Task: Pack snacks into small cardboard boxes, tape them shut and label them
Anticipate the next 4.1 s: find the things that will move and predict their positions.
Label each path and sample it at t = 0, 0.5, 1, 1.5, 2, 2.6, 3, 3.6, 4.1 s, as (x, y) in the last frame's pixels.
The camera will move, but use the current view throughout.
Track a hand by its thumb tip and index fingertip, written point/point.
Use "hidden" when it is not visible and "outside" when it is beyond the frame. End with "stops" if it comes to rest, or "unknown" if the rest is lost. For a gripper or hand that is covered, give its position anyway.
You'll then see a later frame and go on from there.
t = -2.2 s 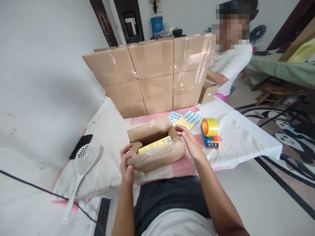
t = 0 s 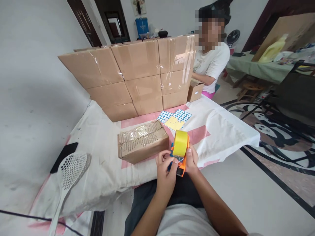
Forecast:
blue and orange tape dispenser with yellow roll: (180, 151) (178, 144) (186, 145) (188, 156) (222, 157) (175, 182) (175, 183) (196, 131) (196, 130)
left hand: (174, 160)/(178, 164) (174, 164)/(178, 173) (180, 169)/(184, 177) (192, 180)/(193, 189) (127, 159)/(124, 155) (170, 166)/(148, 132) (165, 164)/(150, 135) (141, 151)/(137, 146) (161, 160)/(162, 153)
right hand: (187, 149)/(179, 149) (184, 144)/(179, 143) (197, 138)/(190, 142) (197, 141)/(193, 157) (241, 144)/(213, 156) (187, 167)/(166, 170) (182, 176)/(164, 169) (196, 125)/(199, 123) (157, 156)/(156, 155)

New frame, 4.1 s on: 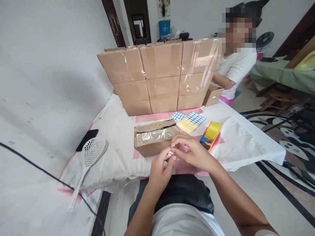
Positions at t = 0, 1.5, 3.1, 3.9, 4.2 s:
small cardboard box with torn, ribbed top: (156, 137) (156, 134) (148, 134) (138, 130) (137, 131)
half-used yellow sheet of blue-edged labels: (190, 123) (190, 123) hidden (192, 115) (192, 115)
left hand: (174, 156)/(175, 149) (165, 144)/(169, 135) (156, 140)/(160, 135) (147, 135)/(150, 131) (147, 136)/(150, 131)
right hand: (171, 150)/(171, 150) (179, 105)/(181, 106) unknown

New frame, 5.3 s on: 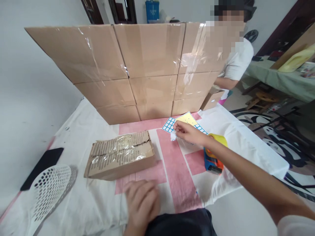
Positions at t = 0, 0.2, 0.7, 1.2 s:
small blue-edged white label: (173, 136) (177, 146) (183, 151) (174, 146)
left hand: (152, 184)/(158, 185) (178, 160)/(177, 152) (177, 157)/(181, 151) (173, 145)/(177, 151)
right hand: (177, 134)/(175, 131) (179, 148)/(178, 143) (183, 152)/(183, 147) (183, 152)/(183, 147)

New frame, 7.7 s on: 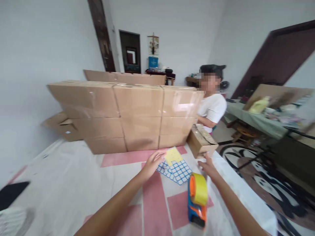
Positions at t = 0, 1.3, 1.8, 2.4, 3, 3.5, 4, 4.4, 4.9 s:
small cardboard box with glossy taped flap: (63, 126) (12, 132) (55, 216) (122, 231) outside outside outside outside outside
red and clear snack packet: hidden (61, 140) (94, 155) (152, 181) (149, 201) outside (147, 214) (115, 231) (134, 230)
left hand: (167, 154)/(168, 151) outside/(11, 158) (15, 220)/(36, 207) (80, 211)/(92, 199) outside outside outside outside outside
right hand: (201, 159)/(204, 152) (57, 152)/(58, 156) unknown

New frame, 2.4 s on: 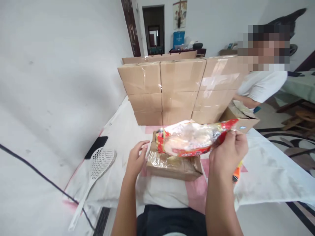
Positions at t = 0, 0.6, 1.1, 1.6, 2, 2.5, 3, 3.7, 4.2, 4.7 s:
small cardboard box with glossy taped flap: (175, 163) (178, 173) (179, 188) (179, 177) (180, 183) (175, 175) (178, 175) (179, 168) (178, 168) (178, 172)
red and clear snack packet: (194, 138) (199, 143) (178, 166) (196, 152) (171, 161) (184, 163) (186, 166) (177, 162) (171, 158) hidden
left hand: (149, 146)/(152, 144) (167, 180)/(169, 169) (162, 194)/(167, 192) (166, 194)/(169, 178) (159, 208)/(161, 187) (177, 178)/(180, 169) (186, 172)/(191, 167) (155, 166)/(155, 162) (157, 161)/(159, 142) (175, 174)/(176, 162)
right hand: (232, 130)/(228, 134) (259, 158)/(254, 162) (227, 152)/(224, 156) (245, 156)/(238, 157) (197, 160)/(198, 162) (197, 162)/(190, 161) (205, 156)/(199, 154) (203, 156)/(194, 150) (198, 157)/(202, 139) (203, 157)/(190, 155)

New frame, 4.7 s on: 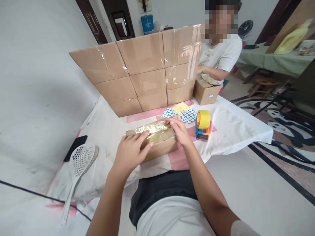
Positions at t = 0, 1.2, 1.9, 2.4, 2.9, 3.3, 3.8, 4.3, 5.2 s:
blue and orange tape dispenser with yellow roll: (203, 125) (195, 128) (182, 131) (180, 132) (178, 132) (181, 130) (181, 129) stops
small cardboard box with glossy taped flap: (153, 140) (144, 132) stops
left hand: (151, 143)/(151, 134) (158, 139)/(160, 135) (180, 144)/(174, 127) (181, 148)/(184, 147) (175, 150)/(177, 149) (173, 151)/(169, 142) (174, 143)/(171, 158) (175, 145)/(177, 153) (173, 145)/(174, 156)
right hand: (170, 120)/(162, 124) (198, 119)/(195, 117) (190, 116)/(181, 122) (187, 115)/(179, 123) (185, 116)/(180, 124) (192, 117)/(183, 122) (192, 120)/(182, 122) (190, 122)/(181, 123) (183, 121)/(184, 121)

